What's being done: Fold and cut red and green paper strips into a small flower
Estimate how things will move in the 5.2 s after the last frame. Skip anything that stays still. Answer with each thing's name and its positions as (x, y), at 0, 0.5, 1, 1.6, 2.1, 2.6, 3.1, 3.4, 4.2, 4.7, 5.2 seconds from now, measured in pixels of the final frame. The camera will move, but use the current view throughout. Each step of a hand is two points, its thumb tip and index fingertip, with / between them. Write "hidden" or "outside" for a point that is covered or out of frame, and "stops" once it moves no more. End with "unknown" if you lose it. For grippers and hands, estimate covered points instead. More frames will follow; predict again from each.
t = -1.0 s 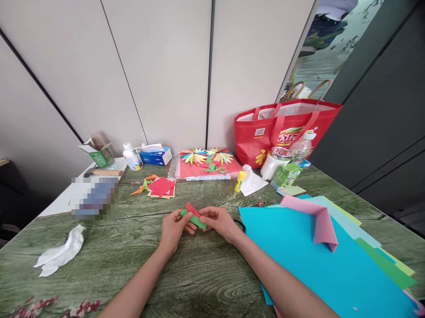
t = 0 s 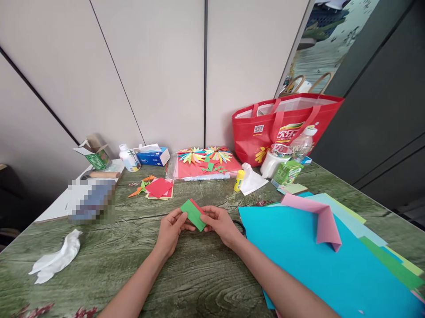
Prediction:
red paper strip: (198, 209) (200, 213) (199, 220) stops
left hand: (190, 214)/(193, 214) (187, 213)/(185, 218) (196, 220)/(193, 223) (194, 219)/(193, 221) (200, 224)/(199, 230) (202, 224)/(202, 229) (201, 225)/(200, 222) (199, 222)/(199, 224) (198, 222)/(199, 225) stops
right hand: (200, 216)/(199, 212) (204, 212)/(199, 214) (197, 222)/(197, 225) (199, 220)/(195, 222) (197, 222)/(197, 223) (199, 220)/(195, 211) (200, 217)/(200, 216) (199, 218)/(199, 217) (201, 216)/(201, 217) (200, 215)/(202, 217) (201, 214)/(199, 212)

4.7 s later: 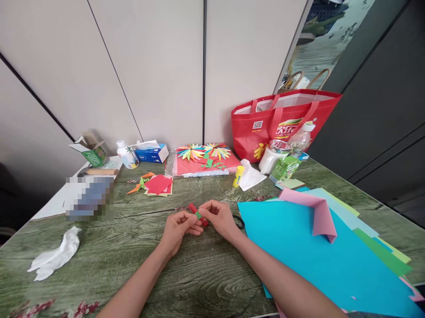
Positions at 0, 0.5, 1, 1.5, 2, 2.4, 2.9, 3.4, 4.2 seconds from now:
left hand: (198, 217)/(198, 222) (196, 215)/(197, 221) (200, 218)/(201, 218) (203, 222)/(204, 224) (200, 218)/(199, 217) (197, 217)/(195, 216) (196, 218)/(193, 216) (194, 218)/(195, 216) (193, 212)/(191, 216)
right hand: (200, 211)/(202, 212) (201, 209)/(199, 208) (200, 215)/(197, 210) (198, 218)/(196, 216) (200, 215)/(198, 211) (199, 216)/(197, 212) (199, 219)/(197, 212) (197, 225)/(194, 215) (213, 206)/(206, 202)

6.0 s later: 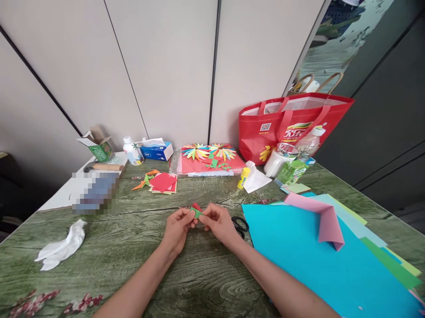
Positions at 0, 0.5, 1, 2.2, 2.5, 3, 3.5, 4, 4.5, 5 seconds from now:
green paper strip: (197, 214) (198, 213) hidden (176, 207) stops
red paper strip: (197, 208) (197, 208) (203, 215) (202, 212) stops
right hand: (198, 217)/(205, 220) (199, 218)/(206, 221) (206, 223)/(203, 216) (203, 217)/(204, 214) (204, 214)/(205, 216) (204, 213)/(204, 213) (203, 214)/(204, 210) (199, 223)/(199, 214) (198, 221)/(199, 216) (198, 221)/(197, 217)

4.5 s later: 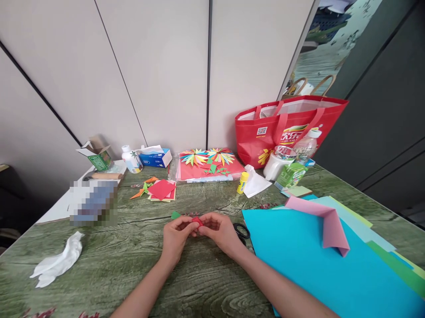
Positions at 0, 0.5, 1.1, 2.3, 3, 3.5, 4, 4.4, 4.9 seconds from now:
left hand: (199, 224)/(197, 223) (198, 224)/(197, 223) (198, 225)/(198, 225) (195, 222)/(194, 222) (196, 221)/(195, 219) (196, 221)/(193, 211) (193, 219)/(191, 214) (196, 220)/(192, 213) (199, 222)/(198, 224)

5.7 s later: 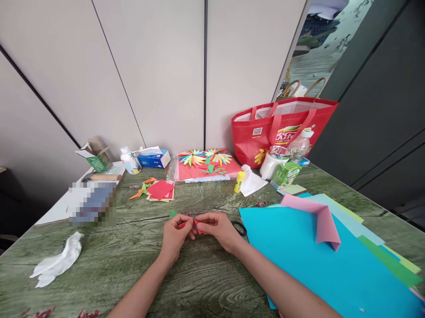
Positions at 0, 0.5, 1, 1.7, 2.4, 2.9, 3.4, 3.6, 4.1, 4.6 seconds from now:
left hand: (195, 220)/(193, 224) (197, 219)/(197, 223) (195, 217)/(198, 226) (200, 222)/(199, 226) (201, 222)/(200, 229) (201, 222)/(202, 222) (199, 221)/(199, 222) (201, 223)/(200, 221) (200, 225)/(200, 227) (198, 226)/(203, 221)
right hand: (197, 226)/(195, 222) (198, 225)/(197, 225) (200, 226)/(197, 226) (201, 227)/(197, 229) (201, 229)/(202, 234) (201, 223)/(202, 225) (205, 224)/(200, 224) (205, 226)/(198, 219) (203, 226)/(202, 229) (203, 217)/(205, 220)

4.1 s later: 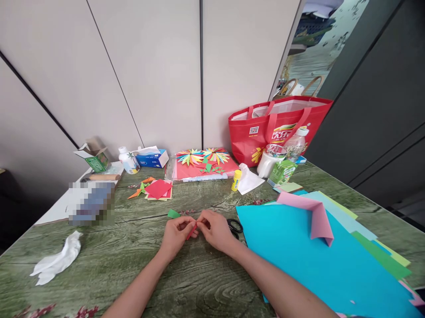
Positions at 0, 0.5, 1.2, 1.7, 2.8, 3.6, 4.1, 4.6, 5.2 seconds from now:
red paper strip: (195, 230) (197, 219) (190, 222) (188, 220) (189, 217) (190, 216) (188, 217) (189, 219) (187, 221)
right hand: (200, 224)/(199, 227) (199, 215)/(202, 218) (196, 225)/(192, 224) (193, 227)/(196, 223) (193, 223)/(196, 221) (195, 225)/(196, 222) (194, 226)/(196, 222) (196, 223)/(196, 222) (196, 230)/(192, 229)

